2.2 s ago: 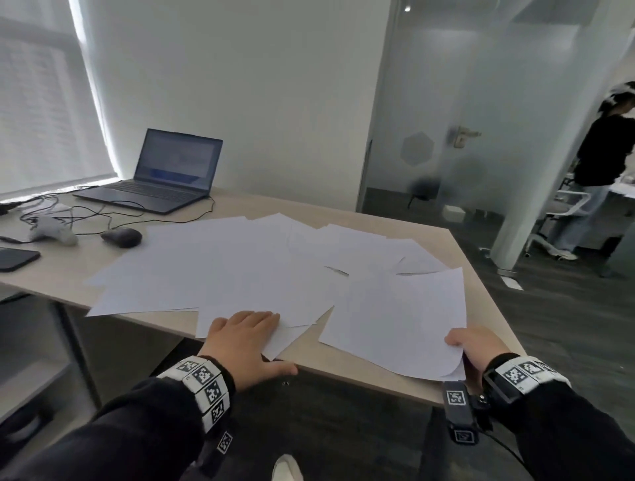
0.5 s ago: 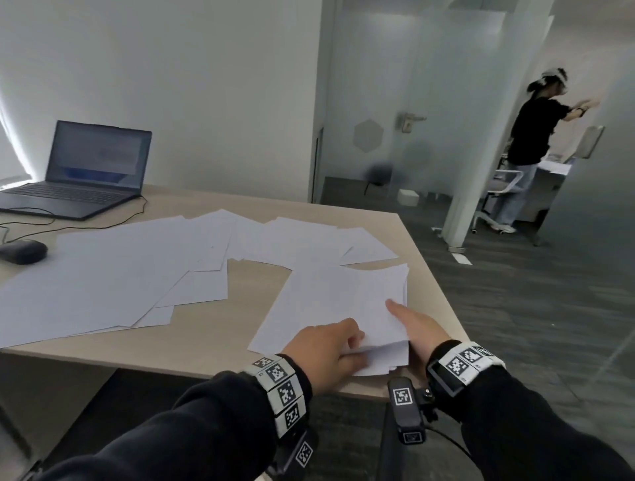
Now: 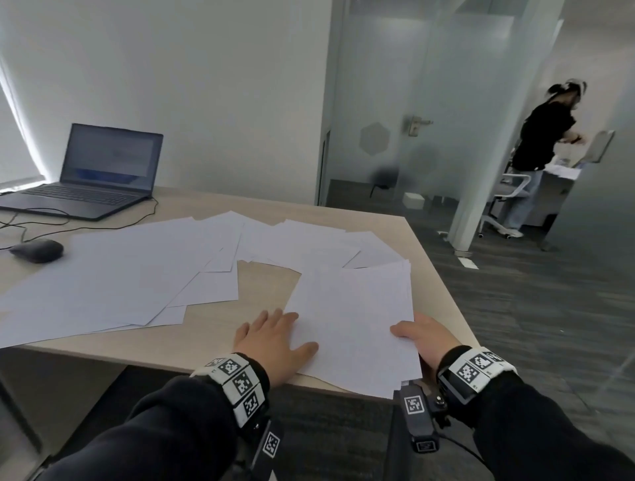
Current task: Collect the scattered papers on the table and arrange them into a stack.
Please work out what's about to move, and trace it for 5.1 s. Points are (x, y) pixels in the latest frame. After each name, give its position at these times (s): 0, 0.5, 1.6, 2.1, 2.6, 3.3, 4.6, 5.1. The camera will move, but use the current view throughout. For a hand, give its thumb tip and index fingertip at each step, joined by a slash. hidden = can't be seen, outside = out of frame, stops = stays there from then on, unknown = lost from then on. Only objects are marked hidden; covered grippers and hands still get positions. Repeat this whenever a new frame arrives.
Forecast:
stack of white paper: (352, 323) (367, 334) (359, 326) stops
white paper sheet: (352, 323) (365, 335) hidden hidden hidden hidden hidden hidden
small bunch of white sheets: (316, 247) (316, 247) (326, 241) (354, 244) (391, 253) (411, 260) (423, 260) (427, 262)
left hand: (314, 339)/(296, 310) (322, 360)/(313, 332) (295, 236)/(288, 244) (331, 243)/(318, 246) (366, 256)/(352, 254) (381, 261)/(373, 256) (396, 263)/(381, 251) (399, 263)/(386, 253)
right hand: (387, 328)/(384, 327) (420, 309)/(430, 345) (399, 221)/(389, 238) (415, 231)/(409, 249) (461, 263)/(466, 269) (476, 280)/(474, 281) (482, 245)/(451, 272) (487, 238)/(442, 254)

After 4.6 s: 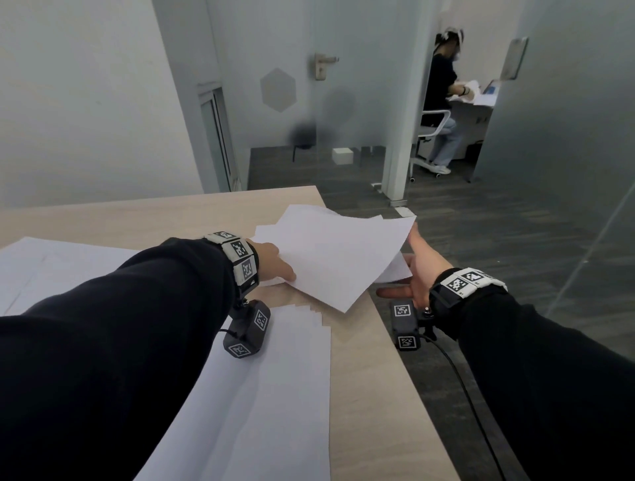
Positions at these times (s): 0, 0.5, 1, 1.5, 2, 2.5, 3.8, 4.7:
small bunch of white sheets: (335, 253) (340, 258) (350, 247) (299, 201) (264, 476) outside outside outside
left hand: (292, 273)/(273, 253) (296, 274)/(278, 257) (292, 258)/(278, 254) (150, 291)/(158, 294) outside outside outside outside
right hand: (409, 218)/(376, 261) (413, 209)/(356, 243) (401, 266)/(399, 254) (391, 225)/(403, 218) (382, 437)/(394, 443) (381, 475)/(383, 427) (376, 462)/(383, 479) (367, 477)/outside

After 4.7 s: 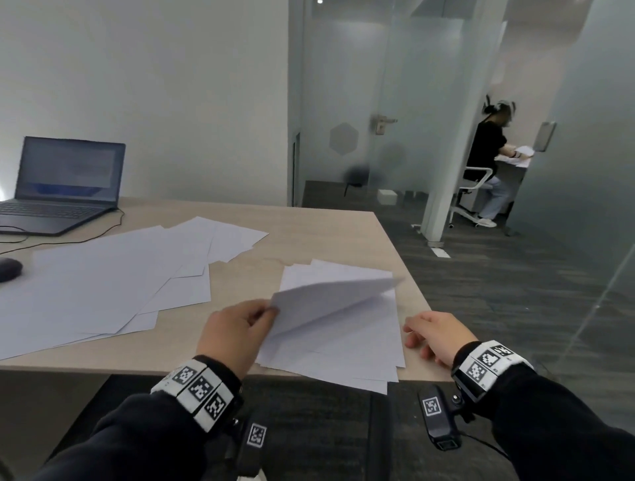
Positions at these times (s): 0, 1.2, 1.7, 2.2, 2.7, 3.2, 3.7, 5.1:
stack of white paper: (337, 332) (331, 319) (328, 313) (308, 309) stops
large bunch of white sheets: (94, 290) (94, 290) (94, 290) (94, 290) (94, 290) (114, 297) (105, 326) (106, 332)
left hand: (277, 307)/(283, 316) (310, 375)/(287, 326) (317, 367)/(292, 327) (264, 358)/(256, 326) (96, 341)/(80, 314) (120, 346)/(109, 316) (72, 394)/(92, 349) (134, 383)/(141, 339)
right hand: (406, 321)/(406, 334) (363, 346)/(367, 327) (356, 379)/(354, 339) (322, 342)/(321, 329) (196, 366)/(209, 336) (221, 350)/(234, 332) (187, 370)/(202, 331) (212, 343)/(196, 344)

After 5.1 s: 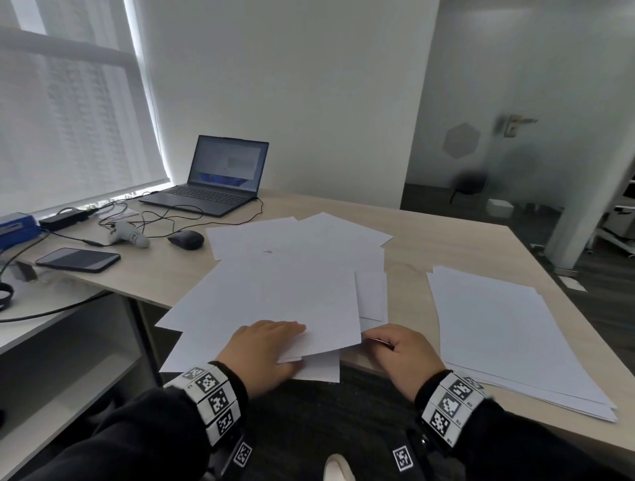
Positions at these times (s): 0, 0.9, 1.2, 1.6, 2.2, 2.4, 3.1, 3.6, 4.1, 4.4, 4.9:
large bunch of white sheets: (273, 307) (275, 301) (282, 306) (304, 314) (320, 318) (322, 318) (323, 324) (315, 320) (324, 329) (323, 332) (325, 338)
left hand: (306, 360)/(306, 321) (265, 338)/(277, 334) (257, 354)/(279, 341) (288, 367)/(312, 346) (279, 362)/(297, 311) (250, 339)/(269, 309) (286, 362)/(289, 304) (245, 348)/(268, 326) (283, 361)/(277, 300) (241, 356)/(257, 313) (246, 351)/(247, 305)
right hand: (370, 340)/(354, 337) (379, 286)/(369, 300) (384, 315)/(376, 303) (403, 332)/(389, 299) (393, 333)/(385, 308) (400, 336)/(389, 309) (403, 333)/(396, 310) (399, 333)/(392, 308) (397, 334)/(388, 314) (396, 334)/(384, 314) (392, 336)/(382, 316)

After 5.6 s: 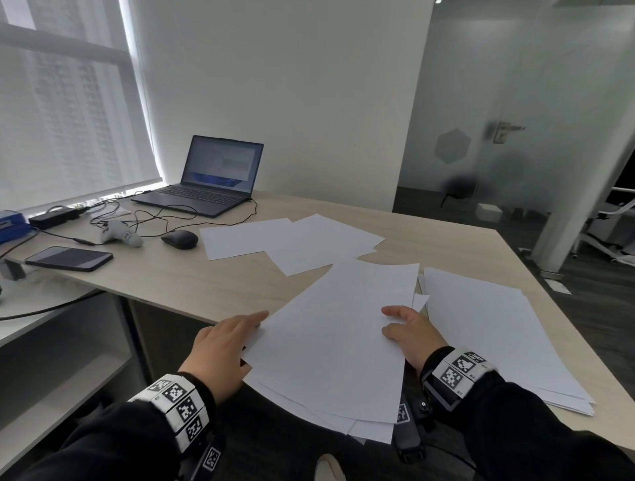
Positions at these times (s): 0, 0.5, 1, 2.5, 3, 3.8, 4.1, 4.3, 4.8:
large bunch of white sheets: (332, 342) (349, 338) (357, 322) (478, 276) (485, 229) (489, 244) (480, 259) (483, 253) (493, 321)
left hand: (249, 359)/(266, 309) (274, 380)/(300, 357) (284, 365)/(303, 364) (422, 265)/(431, 253) (425, 244)/(422, 239) (445, 256)/(440, 256) (442, 291)/(434, 285) (445, 289)/(440, 286) (439, 317)/(438, 300)
right hand: (384, 330)/(379, 310) (394, 319)/(400, 304) (398, 326)/(388, 346) (536, 299)/(528, 289) (507, 269)/(503, 264) (524, 245)/(522, 244) (510, 287)/(507, 283) (505, 296)/(504, 294) (550, 336)/(541, 322)

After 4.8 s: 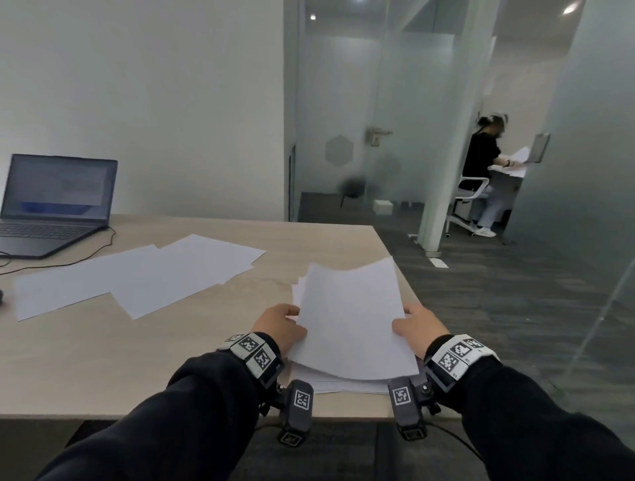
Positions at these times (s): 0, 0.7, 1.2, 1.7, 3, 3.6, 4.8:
few overlapping white sheets: (144, 275) (144, 275) (144, 275) (144, 275) (152, 300) (143, 319) (162, 347)
left hand: (300, 331)/(301, 311) (305, 339)/(297, 322) (120, 317)/(126, 309) (45, 304)/(61, 291) (97, 334)/(89, 312) (87, 368)/(73, 357) (107, 371)/(92, 388)
right hand: (397, 325)/(391, 313) (389, 317)/(388, 309) (237, 307)/(233, 310) (200, 289)/(193, 293) (213, 294)/(214, 288) (206, 330)/(218, 317) (208, 428)/(212, 372)

